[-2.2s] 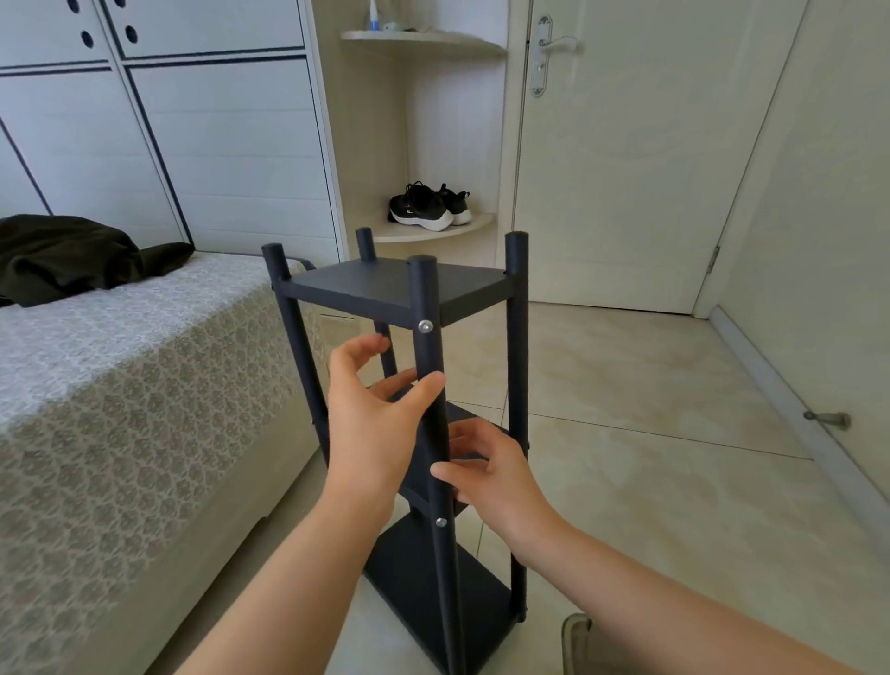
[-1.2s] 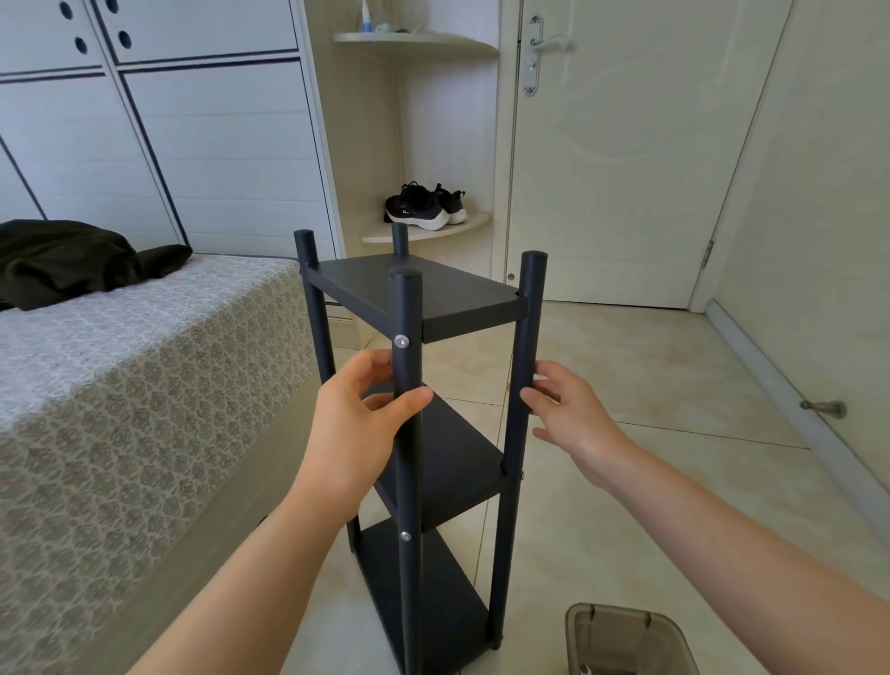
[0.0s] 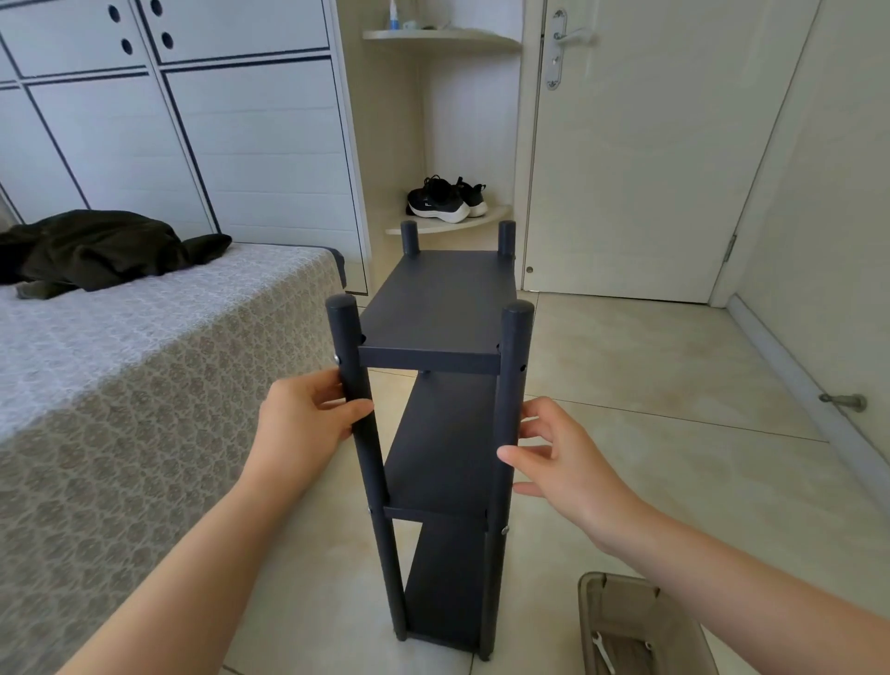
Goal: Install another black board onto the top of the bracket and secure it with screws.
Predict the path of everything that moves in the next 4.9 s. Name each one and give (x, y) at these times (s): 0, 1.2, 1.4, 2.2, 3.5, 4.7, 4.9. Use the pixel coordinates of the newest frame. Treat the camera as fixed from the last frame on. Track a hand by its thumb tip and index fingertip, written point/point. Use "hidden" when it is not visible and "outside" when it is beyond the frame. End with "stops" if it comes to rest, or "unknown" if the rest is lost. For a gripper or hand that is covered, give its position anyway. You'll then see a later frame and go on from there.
black three-tier shelf rack: (442, 445) (445, 444) (446, 442) (459, 441) (492, 452) (497, 445) (499, 445)
left hand: (365, 403)/(371, 370) (480, 370)/(497, 368) (480, 366)/(498, 368) (482, 363)/(498, 370) (521, 374)/(539, 381) stops
right hand: (498, 444)/(508, 413) (513, 332)/(492, 313) (511, 332)/(492, 310) (559, 346)/(548, 318) (540, 652)/(546, 663) outside outside

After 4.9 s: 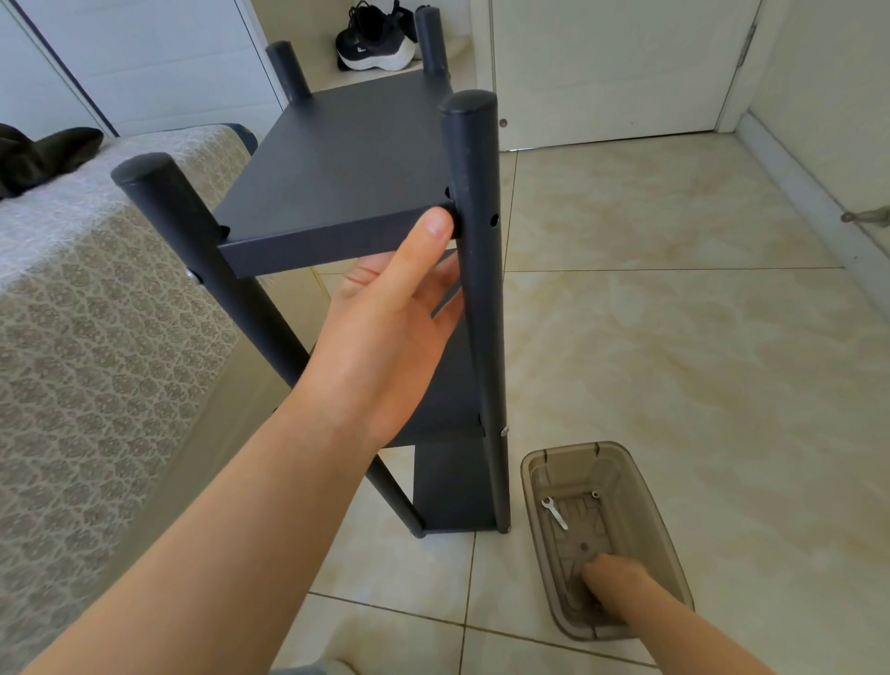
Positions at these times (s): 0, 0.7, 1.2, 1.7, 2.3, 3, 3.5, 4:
black three-tier shelf rack: (423, 341) (410, 359) (404, 368) (400, 357) (408, 358) (398, 356) stops
long silver screw: hidden hidden (524, 313) (515, 208) (519, 213) (503, 221) (502, 220) (488, 213)
left hand: (445, 221)/(476, 237) (446, 230)/(477, 241) (443, 232)/(472, 249) (444, 244)/(463, 229) (448, 245)/(465, 229) (447, 240)/(464, 223) (446, 236)/(465, 222) (439, 241)/(461, 225)
right hand: (605, 591)/(596, 578) (587, 483)/(572, 486) (548, 306)/(542, 302) (534, 229)/(548, 215) (525, 241)/(545, 230) (506, 259)/(512, 242) (495, 247)/(502, 231) (489, 234)/(500, 225)

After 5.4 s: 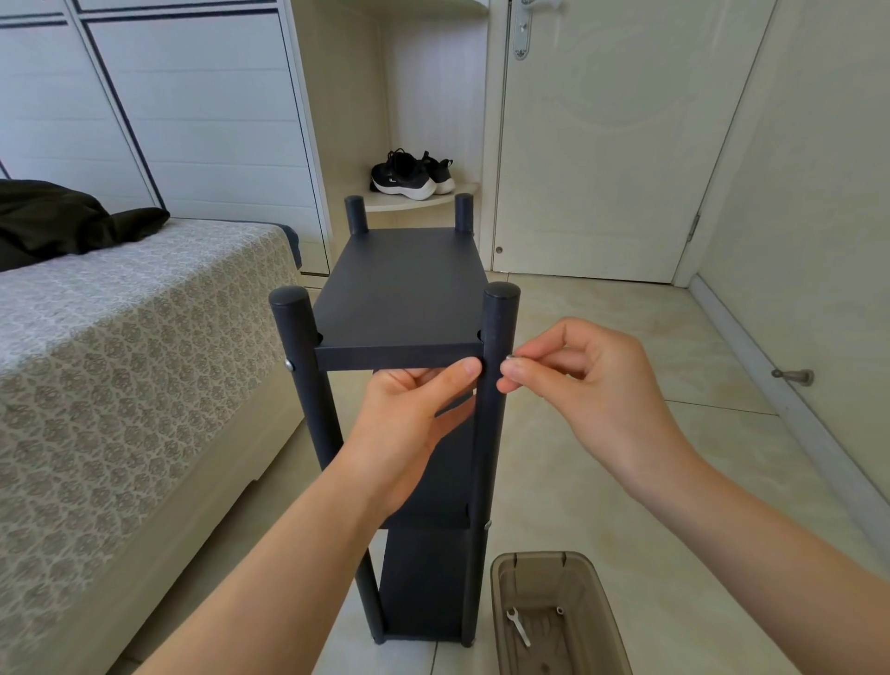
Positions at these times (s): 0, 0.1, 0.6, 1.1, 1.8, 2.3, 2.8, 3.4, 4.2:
left hand: (472, 361)/(488, 356) (472, 361)/(486, 355) (469, 365)/(484, 361) (470, 363)/(484, 357) (469, 364)/(485, 361) (467, 364)/(487, 365) (468, 365)/(487, 369) (463, 366)/(487, 367) (495, 373)/(444, 329)
right hand: (501, 360)/(511, 361) (498, 358)/(510, 360) (520, 360)/(518, 358) (520, 358)/(518, 358) (509, 370)/(513, 362) (501, 373)/(513, 368) (495, 368)/(511, 365) (497, 363)/(475, 322) (480, 360)/(461, 328)

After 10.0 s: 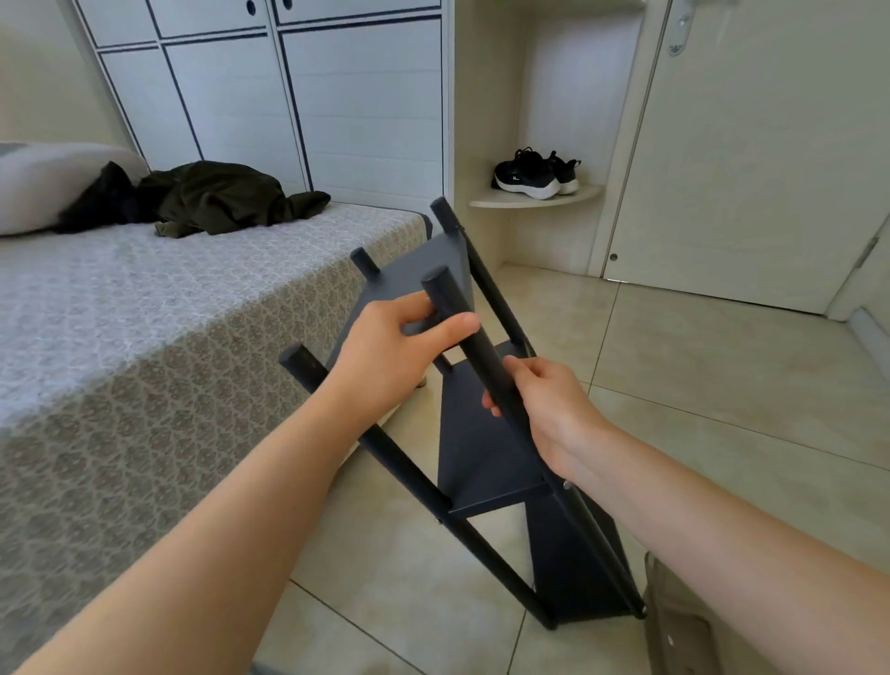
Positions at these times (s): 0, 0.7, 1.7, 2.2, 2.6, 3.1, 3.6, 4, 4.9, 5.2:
black three-tier shelf rack: (480, 431) (502, 459) (522, 466) (517, 480) (513, 493) (505, 487) (509, 480) stops
long silver screw: hidden hidden (426, 479) (412, 541) (408, 571) (406, 572) (407, 581) stops
left hand: (474, 315)/(475, 318) (428, 398)/(420, 372) (421, 484)/(418, 447) (409, 549)/(406, 511) (402, 577)/(402, 535) (408, 573)/(407, 502) (409, 579)/(428, 525) stops
right hand: (511, 355)/(487, 373) (484, 404)/(472, 413) (478, 463)/(476, 470) (461, 511)/(462, 516) (456, 539)/(458, 546) (447, 543)/(448, 546) (448, 545)/(437, 541) (438, 547)/(435, 555) (414, 565)/(408, 573) (413, 569)/(406, 579)

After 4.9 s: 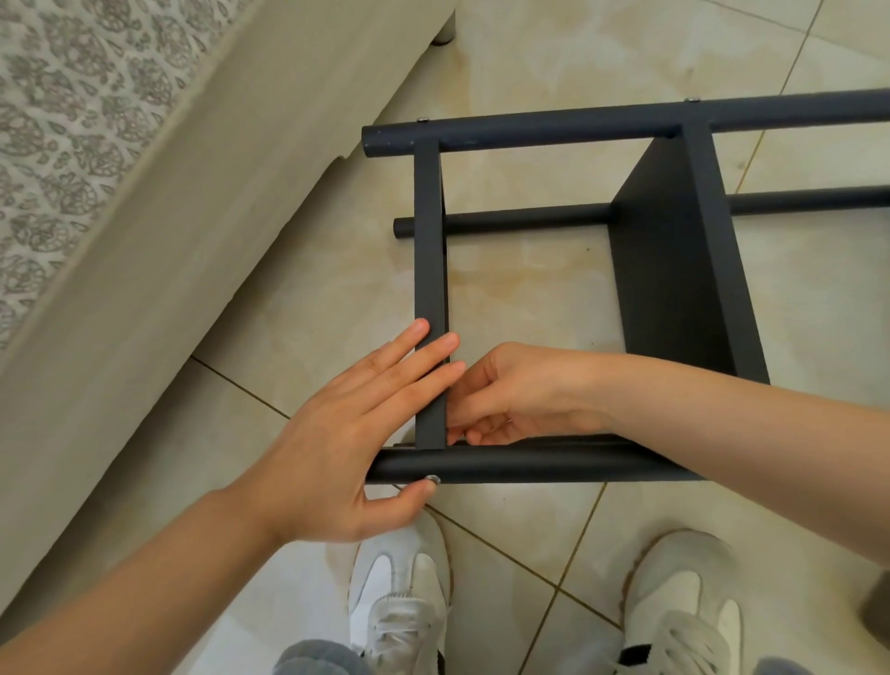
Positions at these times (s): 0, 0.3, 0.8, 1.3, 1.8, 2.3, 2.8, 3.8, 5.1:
right hand: (441, 422)/(431, 430) (440, 429)/(428, 436) (442, 431)/(426, 442) (436, 436)/(429, 454) (437, 437)/(424, 448) (433, 438)/(425, 451) (437, 434)/(426, 445) stops

